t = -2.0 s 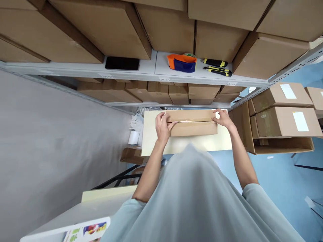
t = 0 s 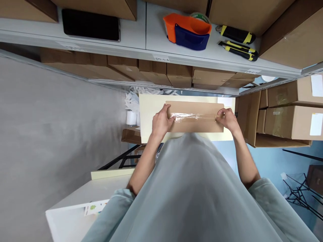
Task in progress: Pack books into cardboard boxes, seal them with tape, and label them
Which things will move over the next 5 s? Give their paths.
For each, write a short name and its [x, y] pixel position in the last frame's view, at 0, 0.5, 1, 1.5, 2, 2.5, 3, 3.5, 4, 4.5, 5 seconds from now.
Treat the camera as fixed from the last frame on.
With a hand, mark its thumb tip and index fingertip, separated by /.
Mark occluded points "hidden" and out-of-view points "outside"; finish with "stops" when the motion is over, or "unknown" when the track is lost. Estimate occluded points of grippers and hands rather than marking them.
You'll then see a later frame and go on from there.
brown cardboard box: [195, 118] [196, 120] [193, 125] [165, 134] [165, 134] [165, 134] [165, 134] [165, 134] [165, 134] [165, 134] [165, 128]
orange and blue tape dispenser: [187, 32] [187, 32] [187, 32] [187, 32] [186, 28] [194, 91] [193, 125] [187, 140] [190, 143] [218, 139] [217, 109]
left hand: [174, 118]/[172, 106] [173, 117]/[171, 106] [172, 118]/[169, 106] [181, 67]/[184, 58] [181, 76]/[184, 68] [182, 121]/[182, 118] [169, 154]/[173, 148] [138, 182]/[142, 170] [150, 163]/[157, 164] [133, 137]/[137, 136] [141, 122]/[149, 124]

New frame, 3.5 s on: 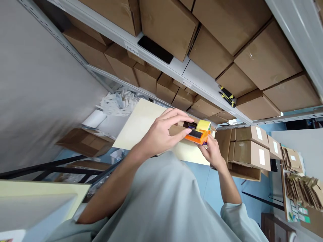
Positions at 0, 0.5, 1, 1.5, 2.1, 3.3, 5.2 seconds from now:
orange and blue tape dispenser: [198, 133] [195, 137] [210, 143] [213, 122] [204, 127] [201, 132] [214, 141]
left hand: [191, 129]/[195, 123] [184, 132]/[185, 136] [158, 120]/[156, 122] [164, 113]/[163, 119] [163, 114]/[161, 118] [167, 123]/[166, 121] [170, 122]/[168, 121]
right hand: [197, 143]/[197, 143] [194, 148]/[197, 148] [211, 149]/[215, 149] [210, 123]/[215, 128] [203, 130]/[208, 133] [198, 132]/[206, 135] [213, 142]/[215, 141]

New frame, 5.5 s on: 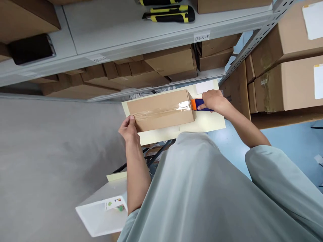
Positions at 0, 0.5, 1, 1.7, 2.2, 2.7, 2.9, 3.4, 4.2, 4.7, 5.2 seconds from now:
brown cardboard box: [160, 111] [161, 111] [151, 117] [151, 117] [157, 111] [161, 111] [161, 112] [163, 110] [154, 116] [157, 117] [154, 116]
orange and blue tape dispenser: [202, 105] [210, 100] [114, 31] [93, 11] stops
left hand: [132, 115]/[133, 116] [129, 116]/[124, 112] [112, 75]/[98, 46] [119, 88]/[109, 67] [143, 113]/[128, 111] [136, 114]/[137, 113] [141, 113]/[131, 110] [158, 112]/[136, 110] [119, 126]/[113, 117] [140, 136]/[136, 133] [135, 136]/[128, 129]
right hand: [192, 109]/[202, 102] [203, 106]/[209, 106] [106, 49]/[118, 34] [103, 34]/[98, 6] [178, 107]/[190, 100] [188, 103]/[192, 96] [179, 105]/[186, 93] [162, 120]/[161, 106] [178, 118]/[184, 107] [181, 135]/[183, 130] [186, 125]/[187, 118]

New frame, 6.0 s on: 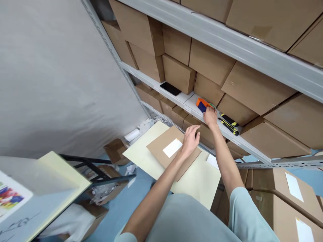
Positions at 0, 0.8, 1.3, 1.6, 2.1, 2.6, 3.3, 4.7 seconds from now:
orange and blue tape dispenser: [204, 106] [179, 174] [171, 214] [173, 222] [173, 229] [174, 225] [181, 210] [198, 188]
left hand: [198, 132]/[201, 126] [169, 191]/[172, 184] [140, 239]/[144, 215] outside/[150, 239] outside outside/[155, 240] [164, 208]/[165, 210] [169, 172]/[170, 172]
right hand: [205, 112]/[206, 108] [170, 192]/[173, 181] [167, 232]/[169, 220] [170, 239]/[173, 231] outside/[173, 237] [172, 241]/[175, 231] [181, 221]/[185, 214] [193, 197]/[199, 193]

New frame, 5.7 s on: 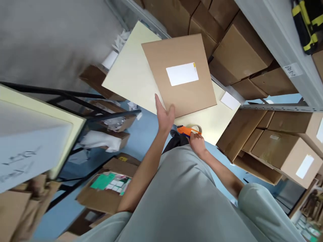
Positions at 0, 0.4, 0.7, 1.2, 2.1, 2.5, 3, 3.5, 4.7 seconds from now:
brown cardboard box: [180, 75] [192, 70] [194, 72] [192, 76] [188, 70] [188, 71] [188, 75] [191, 74] [201, 79]
orange and blue tape dispenser: [189, 131] [192, 128] [229, 126] [220, 100] [181, 116] [216, 125] [212, 92] [197, 114] [218, 106]
left hand: [175, 102]/[159, 90] [180, 95]/[160, 81] [189, 104]/[176, 88] [179, 95]/[157, 86] [195, 102]/[194, 91] [193, 101]/[194, 91] [192, 104]/[192, 94] [184, 103]/[182, 100] [204, 111]/[202, 106]
right hand: [187, 136]/[190, 136] [197, 134]/[195, 133] [229, 131]/[228, 130] [223, 105]/[221, 102] [177, 121]/[172, 121] [219, 130]/[216, 128] [216, 97]/[213, 96] [202, 119]/[198, 115] [221, 110]/[218, 108]

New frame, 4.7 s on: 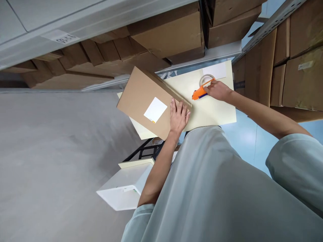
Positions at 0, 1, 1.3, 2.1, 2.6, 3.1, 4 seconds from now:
brown cardboard box: [154, 104] [148, 106] [142, 110] [140, 114] [142, 114] [142, 117] [67, 154]
orange and blue tape dispenser: [203, 89] [198, 95] [196, 89] [190, 112] [191, 90] [180, 85] [160, 123]
left hand: [190, 111]/[188, 105] [189, 110]/[188, 104] [185, 110]/[186, 103] [177, 125]/[165, 114] [177, 122]/[163, 112] [176, 121]/[161, 113] [71, 138]/[89, 112]
right hand: [209, 90]/[207, 89] [202, 103]/[199, 96] [202, 96]/[202, 93] [195, 113]/[195, 112] [192, 96]/[195, 91] [177, 96]/[184, 86] [157, 136]/[172, 132]

